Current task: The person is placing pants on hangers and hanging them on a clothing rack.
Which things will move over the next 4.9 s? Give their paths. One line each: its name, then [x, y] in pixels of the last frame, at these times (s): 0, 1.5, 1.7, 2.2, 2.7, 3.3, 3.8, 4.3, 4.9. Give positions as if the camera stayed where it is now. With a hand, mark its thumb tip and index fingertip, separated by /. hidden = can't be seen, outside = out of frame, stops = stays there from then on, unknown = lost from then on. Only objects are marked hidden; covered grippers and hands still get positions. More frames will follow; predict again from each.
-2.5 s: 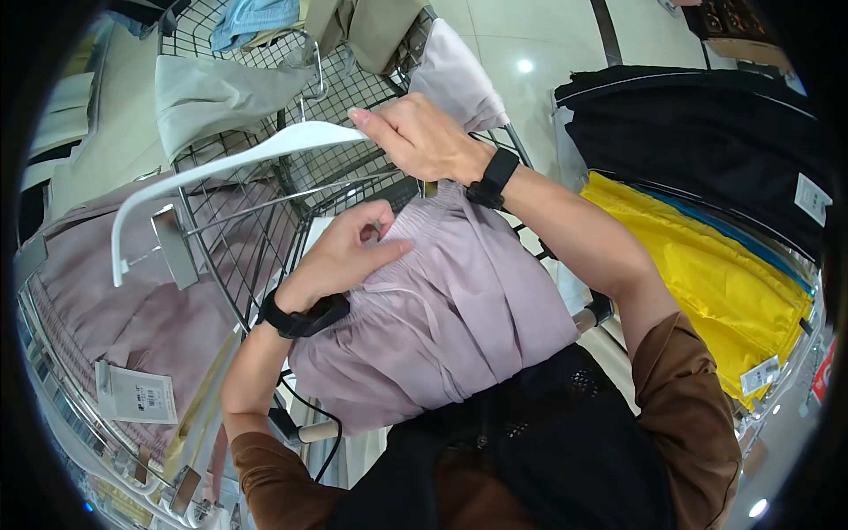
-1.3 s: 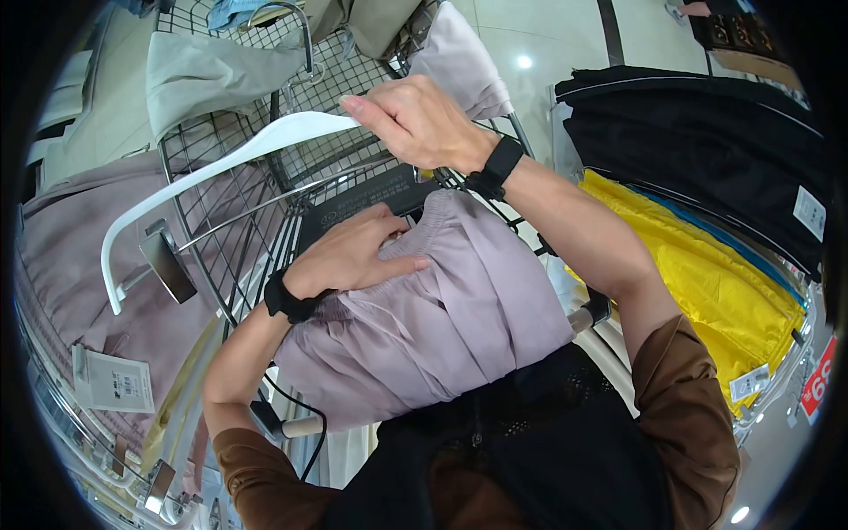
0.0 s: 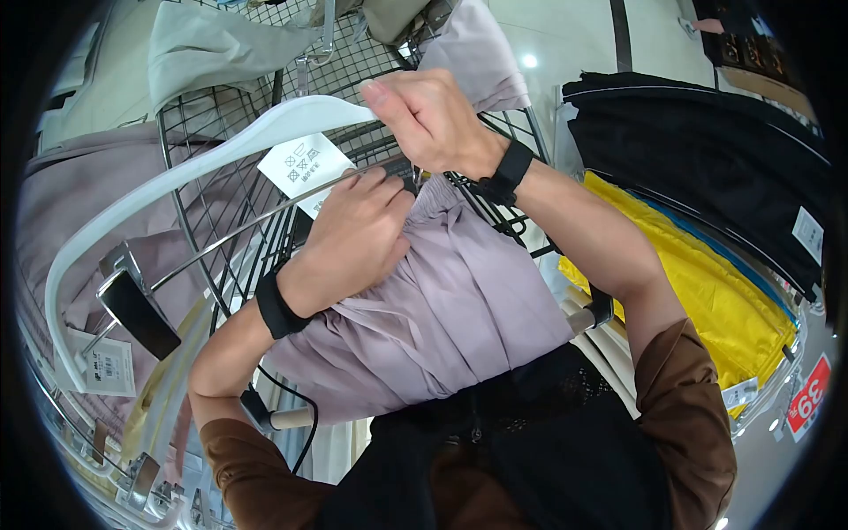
mauve drawstring pants: [431, 305] [420, 323] [418, 324] [399, 326] [394, 334] [398, 328] [405, 316] [422, 379] [408, 349]
white clip hanger: [294, 117] [280, 105] [280, 116] [263, 55] [248, 47] [244, 70] [287, 121] [278, 133] [255, 51]
left hand: [395, 233]/[400, 208] [413, 239]/[388, 209] [406, 237]/[385, 212] [393, 212]/[370, 209] [386, 247]/[355, 212] [392, 223]/[372, 198] [338, 313]/[319, 279] [305, 398]/[268, 384] [371, 285]/[338, 275]
right hand: [366, 91]/[394, 114] [372, 77]/[395, 128] [367, 85]/[390, 137] [364, 43]/[381, 107] [339, 85]/[355, 88] [354, 74]/[358, 70] [373, 113]/[400, 135] [364, 120]/[384, 150] [346, 92]/[371, 144]

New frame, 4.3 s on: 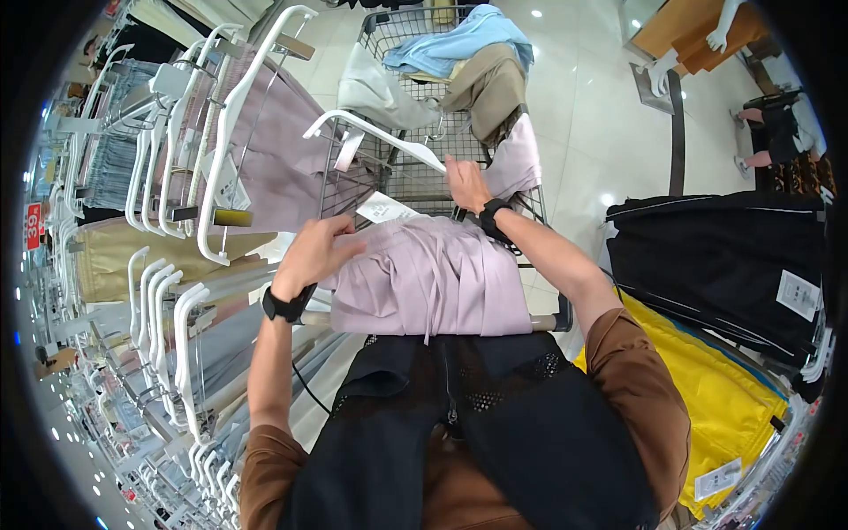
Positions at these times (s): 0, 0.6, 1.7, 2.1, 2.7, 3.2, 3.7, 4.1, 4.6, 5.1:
white clip hanger: [408, 148] [416, 106] [402, 118] [391, 132] [382, 136] [369, 186] [370, 186] [362, 209] [351, 210] [354, 200]
left hand: [363, 248]/[348, 235] [422, 227]/[406, 225] [432, 241]/[425, 227] [424, 237]/[414, 227] [417, 233]/[409, 222] [413, 234]/[410, 219] [410, 233]/[406, 219] [414, 233]/[401, 222] [414, 235]/[394, 225] [395, 233]/[378, 223]
right hand: [448, 158]/[453, 181] [445, 138]/[448, 170] [434, 138]/[435, 175] [431, 149]/[430, 178] [430, 149]/[426, 173] [414, 165]/[420, 178] [421, 154]/[422, 179] [397, 169]/[405, 186] [381, 183]/[394, 195] [395, 181]/[403, 190]

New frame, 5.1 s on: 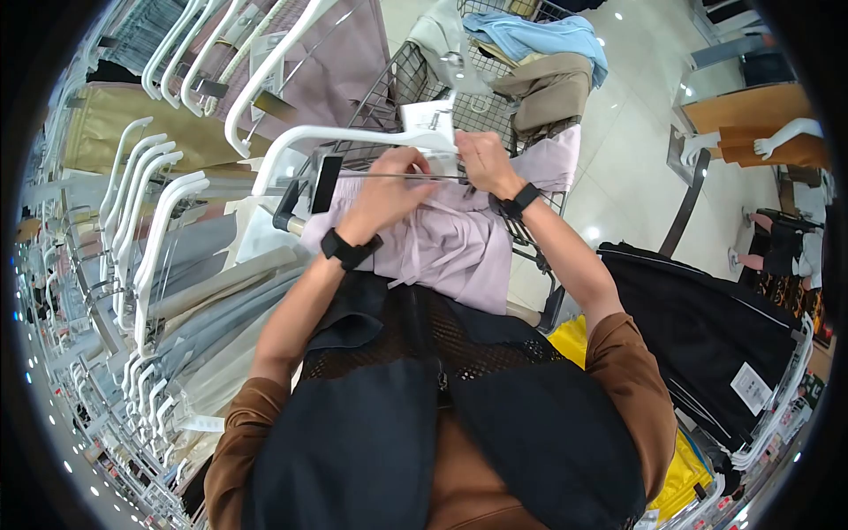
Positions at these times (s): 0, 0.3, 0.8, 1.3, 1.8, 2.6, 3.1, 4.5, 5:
mauve drawstring pants: [437, 245] [422, 239] [414, 233] [393, 226] [358, 220] [353, 204] [347, 204] [424, 262] [446, 265]
white clip hanger: [404, 139] [426, 126] [433, 132] [411, 129] [339, 102] [344, 80] [347, 82] [337, 129] [437, 159]
left hand: [435, 188]/[420, 172] [373, 185]/[368, 163] [364, 165]/[362, 164] [353, 133]/[340, 158] [335, 142]/[321, 156] [320, 141]/[315, 142] [313, 137]/[309, 138] [339, 185]/[332, 187] [378, 202]/[358, 179]
right hand: [457, 138]/[456, 150] [476, 135]/[487, 160] [471, 150]/[486, 167] [434, 146]/[454, 160] [334, 81]/[346, 118] [351, 54]/[361, 95] [346, 60]/[360, 95] [341, 97]/[359, 135] [356, 148]/[360, 153]

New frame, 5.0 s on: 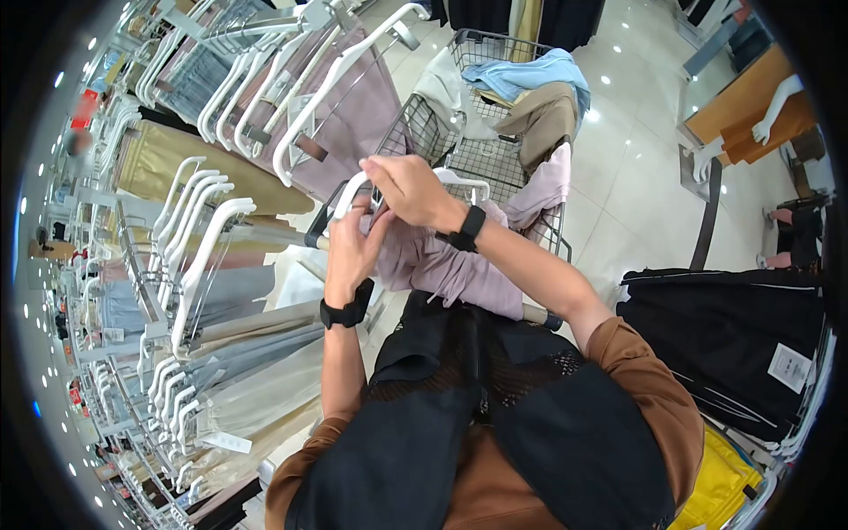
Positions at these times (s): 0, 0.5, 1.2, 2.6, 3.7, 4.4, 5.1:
mauve drawstring pants: [450, 268] [455, 265] [446, 254] [310, 342] [284, 204] [292, 186] [336, 133]
white clip hanger: [431, 176] [423, 202] [404, 169] [287, 241] [253, 61] [287, 68] [287, 68]
left hand: [390, 216]/[374, 200] [378, 252]/[370, 239] [325, 224]/[323, 221] [246, 273]/[257, 269] [269, 222]/[288, 213] [268, 199]/[262, 195] [322, 210]/[319, 215]
right hand: [368, 169]/[374, 177] [478, 203]/[483, 173] [486, 165]/[500, 162] [224, 292]/[231, 279] [204, 77]/[201, 94] [232, 147]/[247, 122] [552, 189]/[558, 173]

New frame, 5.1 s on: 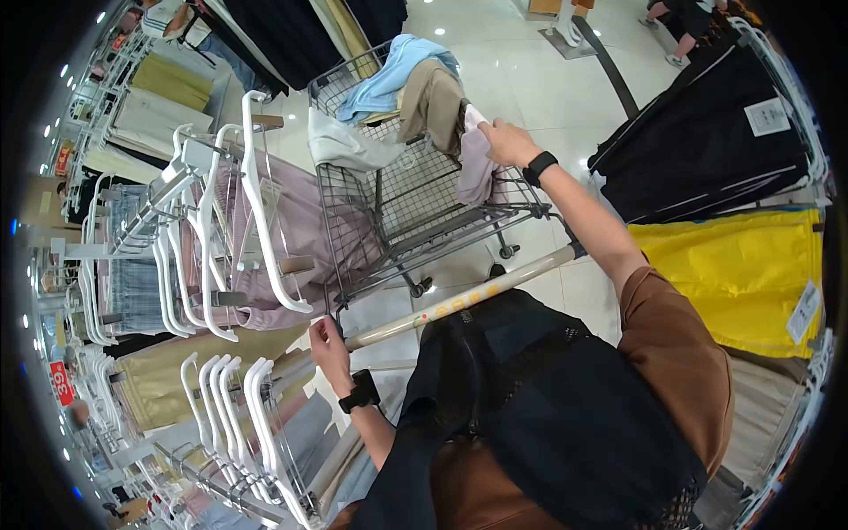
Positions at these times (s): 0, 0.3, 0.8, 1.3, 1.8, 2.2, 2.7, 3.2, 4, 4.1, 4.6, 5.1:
pale pink pants: [477, 162] [475, 160] [473, 161] [505, 113] [513, 174] [598, 191] [626, 313] [545, 413] [437, 412] [425, 419] [414, 438] [426, 441]
white clip hanger: [252, 192] [252, 192] [252, 192] [252, 192] [252, 192] [252, 192] [252, 192] [252, 192] [252, 192] [252, 192] [230, 213] [375, 193]
left hand: [327, 319]/[327, 324] [374, 301]/[352, 296] [443, 188]/[424, 180] [514, 154]/[495, 132] [564, 92]/[565, 90] [625, 246]/[612, 179] [583, 387]/[587, 372] [490, 488]/[492, 486] [427, 526]/[431, 512] [424, 528]/[430, 511] [429, 529]/[433, 501] [426, 525]/[417, 506]
right hand: [490, 149]/[484, 133] [492, 150]/[486, 139] [494, 139]/[485, 133] [558, 29]/[557, 33] [596, 148]/[599, 79] [650, 175]/[656, 161] [706, 302]/[714, 280] [611, 435]/[602, 418] [305, 276]/[299, 249] [270, 238]/[277, 203] [217, 240]/[226, 237] [333, 187]/[333, 190]

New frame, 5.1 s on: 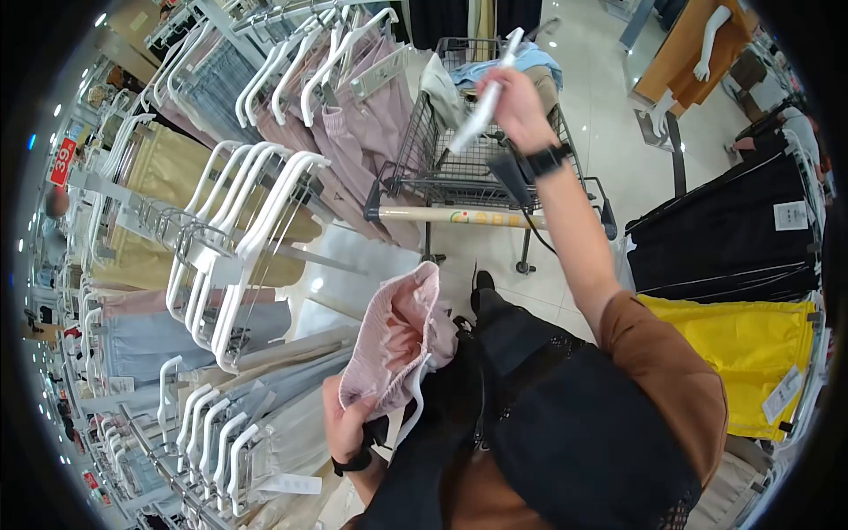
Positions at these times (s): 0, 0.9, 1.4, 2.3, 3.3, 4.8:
pale pink pants: [400, 342] [449, 302] [588, 246] [624, 186] [534, 199] [539, 151]
white clip hanger: [490, 93] [525, 200] [689, 193] [651, 90] [528, 121] [471, 86]
left hand: [368, 404]/[369, 379] [366, 328]/[397, 271] [494, 107]/[498, 112] [567, 133]/[550, 113] [476, 151]/[465, 155] [493, 83]/[480, 95]
right hand: [477, 61]/[475, 63] [533, 297]/[547, 285] [658, 243]/[671, 247] [666, 132]/[663, 127] [549, 138]/[550, 136] [496, 61]/[494, 68]

